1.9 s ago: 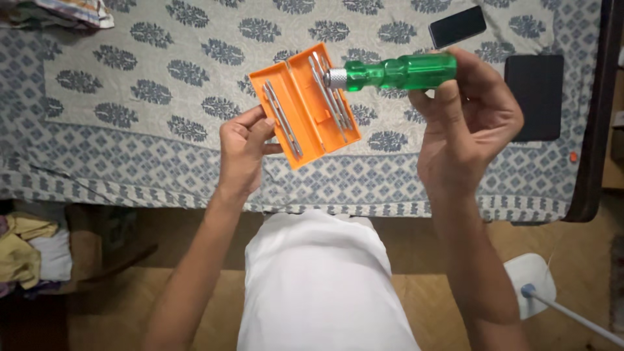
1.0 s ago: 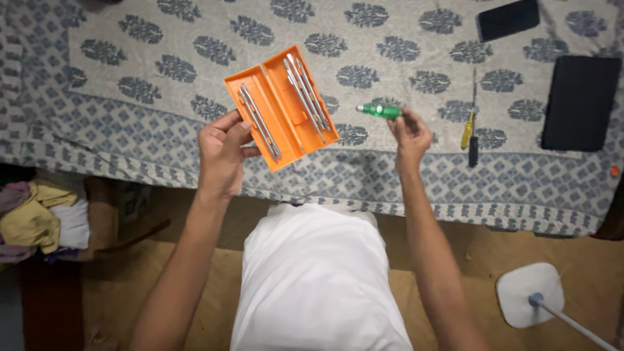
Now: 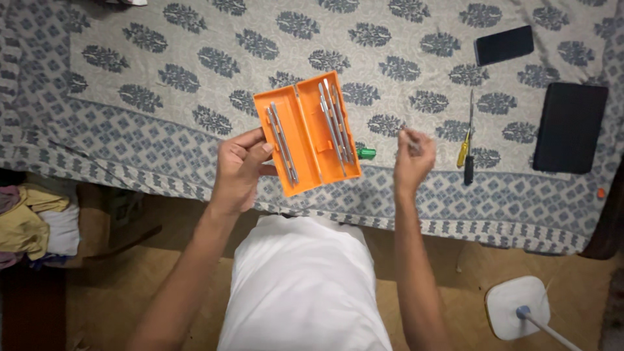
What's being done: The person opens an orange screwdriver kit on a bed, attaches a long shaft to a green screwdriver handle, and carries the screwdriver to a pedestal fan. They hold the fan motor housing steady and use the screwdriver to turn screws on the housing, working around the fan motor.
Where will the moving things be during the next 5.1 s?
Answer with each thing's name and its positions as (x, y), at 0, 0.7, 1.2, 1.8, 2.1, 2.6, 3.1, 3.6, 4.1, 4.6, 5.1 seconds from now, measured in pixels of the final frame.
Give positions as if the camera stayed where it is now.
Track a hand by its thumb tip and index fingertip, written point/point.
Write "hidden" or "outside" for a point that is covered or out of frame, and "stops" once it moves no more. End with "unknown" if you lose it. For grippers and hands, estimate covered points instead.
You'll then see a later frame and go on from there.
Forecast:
orange screwdriver kit case: (307, 134) (354, 142) (358, 140) (362, 132) (349, 124) (322, 122) (278, 119) (275, 132) (288, 137) (296, 133) (296, 133)
long flathead metal shaft: (285, 142) (326, 144) (330, 142) (343, 133) (354, 101) (373, 93) (379, 100) (407, 124) (418, 142) (400, 147) (383, 162)
left hand: (269, 143)/(283, 128) (312, 144)/(325, 128) (321, 141)/(331, 127) (327, 132)/(338, 124) (315, 129)/(324, 118) (294, 130)/(302, 120) (260, 116)/(269, 114) (262, 121)/(270, 121) (278, 127)/(284, 123) (326, 125)/(336, 133) (377, 160)/(386, 161)
right hand: (402, 129)/(406, 126) (338, 105)/(338, 98) (329, 101)/(335, 92) (345, 87)/(349, 86) (384, 48)/(385, 46) (430, 66)/(418, 65) (440, 72)/(426, 72) (466, 101)/(453, 99) (478, 125)/(468, 121) (448, 121)/(441, 121) (417, 122)/(415, 119)

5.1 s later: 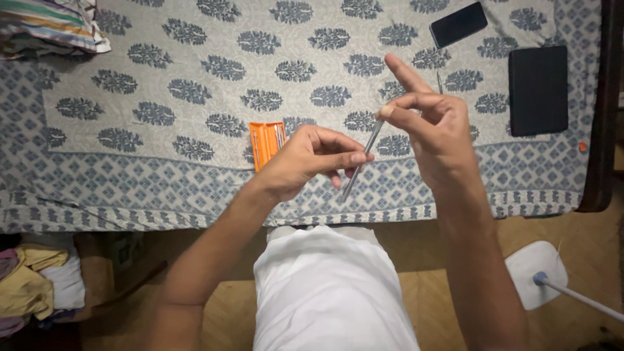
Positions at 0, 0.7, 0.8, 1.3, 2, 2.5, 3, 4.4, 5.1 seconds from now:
green screwdriver handle: hidden hidden hidden (346, 149) (447, 117) (461, 115) (475, 123) (497, 133) (488, 115)
long flathead metal shaft: (363, 159) (339, 163) (340, 158) (309, 150) (346, 110) (366, 110) (363, 109) (374, 117) (323, 94)
left hand: (357, 158)/(367, 157) (332, 168)/(334, 159) (332, 163)/(333, 154) (304, 155)/(307, 145) (340, 114)/(344, 103) (360, 115)/(361, 104) (359, 115)/(359, 103) (375, 126)/(375, 109) (318, 99)/(325, 94)
right hand: (387, 115)/(384, 112) (351, 152)/(348, 157) (345, 150)/(344, 160) (341, 136)/(341, 136) (470, 127)/(442, 115) (485, 125)/(456, 110) (493, 133)/(491, 107) (506, 132)/(510, 120) (496, 117)/(500, 106)

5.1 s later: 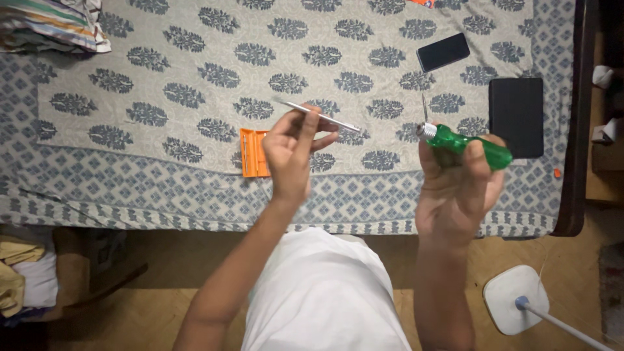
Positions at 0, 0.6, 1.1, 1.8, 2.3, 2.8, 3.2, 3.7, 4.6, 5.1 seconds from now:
green screwdriver handle: (466, 146) (424, 163) (436, 167) (418, 176) (417, 176) (414, 178) (411, 177) (413, 189) (426, 185) (453, 200)
long flathead metal shaft: (318, 114) (299, 183) hidden hidden (294, 176) hidden hidden hidden hidden (298, 182)
left hand: (313, 118)/(320, 114) (310, 168)/(309, 175) (330, 151)/(329, 153) (385, 183)/(394, 144) (382, 185)/(391, 150) (388, 190)/(384, 145) (382, 186)/(384, 146) (372, 196)/(383, 166) (311, 137)/(314, 130) (307, 177)/(289, 180)
right hand: (477, 148)/(481, 139) (435, 168)/(439, 154) (447, 175)/(453, 162) (438, 177)/(431, 161) (433, 182)/(427, 175) (430, 185)/(426, 168) (427, 187)/(424, 169) (425, 198)/(433, 178) (436, 193)/(441, 177) (462, 209)/(470, 195)

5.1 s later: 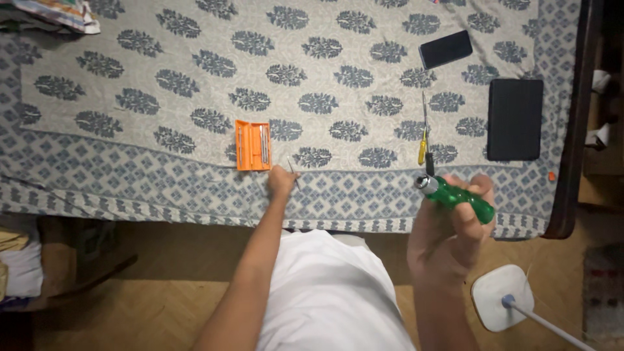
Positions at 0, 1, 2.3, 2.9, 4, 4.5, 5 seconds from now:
green screwdriver handle: (455, 198) (444, 180) (453, 172) (447, 175) (432, 177) (429, 177) (424, 199)
long flathead metal shaft: (294, 175) (341, 168) (340, 152) (334, 151) (348, 157) (337, 112) (350, 138)
left hand: (303, 169)/(286, 172) (367, 181)/(367, 163) (358, 164)/(356, 150) (354, 159)/(352, 147) (374, 166)/(377, 152) (370, 148)/(378, 126) (388, 192)/(391, 172)
right hand: (464, 207)/(472, 193) (461, 188)/(453, 174) (463, 168)/(467, 164) (460, 169)/(462, 177) (456, 164)/(447, 173) (428, 178)/(423, 157) (442, 200)/(409, 178)

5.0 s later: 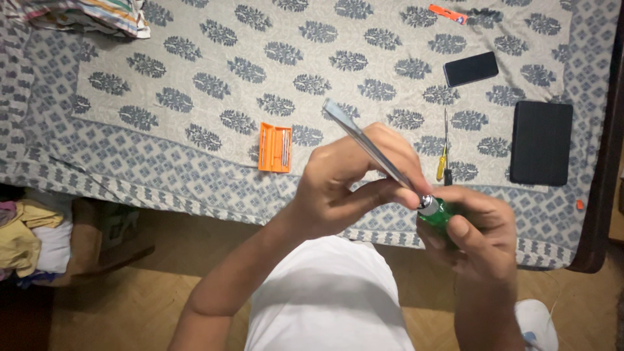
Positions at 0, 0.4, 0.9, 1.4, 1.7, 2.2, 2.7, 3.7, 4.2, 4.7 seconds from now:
green screwdriver handle: (444, 218) (436, 215) (430, 209) (424, 200) (410, 198) (397, 191) (407, 182) (407, 188) (401, 187) (409, 180)
long flathead metal shaft: (375, 151) (364, 143) (358, 141) (347, 131) (343, 115) (352, 115) (366, 87) (357, 100) (344, 103) (358, 91)
left hand: (409, 205)/(414, 187) (406, 196)/(410, 174) (396, 188)/(400, 179) (382, 171)/(390, 162) (307, 85)/(332, 83) (329, 86)/(354, 88) (386, 158)/(390, 146) (384, 170)/(392, 153) (382, 173)/(379, 148) (343, 148)/(367, 134)
right hand: (462, 221)/(430, 196) (436, 214)/(417, 188) (425, 208)/(414, 182) (411, 198)/(410, 172) (397, 192)/(403, 162) (383, 180)/(393, 157) (390, 172)/(422, 156) (393, 185)/(425, 181) (383, 186)/(418, 181) (393, 179)/(428, 176)

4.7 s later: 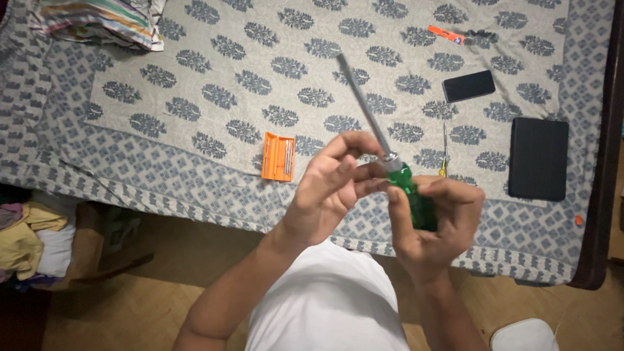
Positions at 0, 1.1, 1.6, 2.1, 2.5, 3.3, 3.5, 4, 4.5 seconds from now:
green screwdriver handle: (411, 192) (421, 194) (415, 203) (405, 213) (469, 285) outside outside outside outside
long flathead metal shaft: (364, 105) (375, 101) (356, 132) (356, 144) (459, 200) (522, 339) outside outside outside
left hand: (348, 159)/(372, 147) (346, 161)/(358, 161) (345, 124)/(353, 102) (341, 118)/(338, 124) (463, 184)/(462, 153) outside outside outside outside
right hand: (396, 191)/(430, 189) (406, 190)/(444, 181) (398, 194)/(418, 177) (392, 207)/(405, 188) (460, 273)/(476, 260) outside outside outside outside

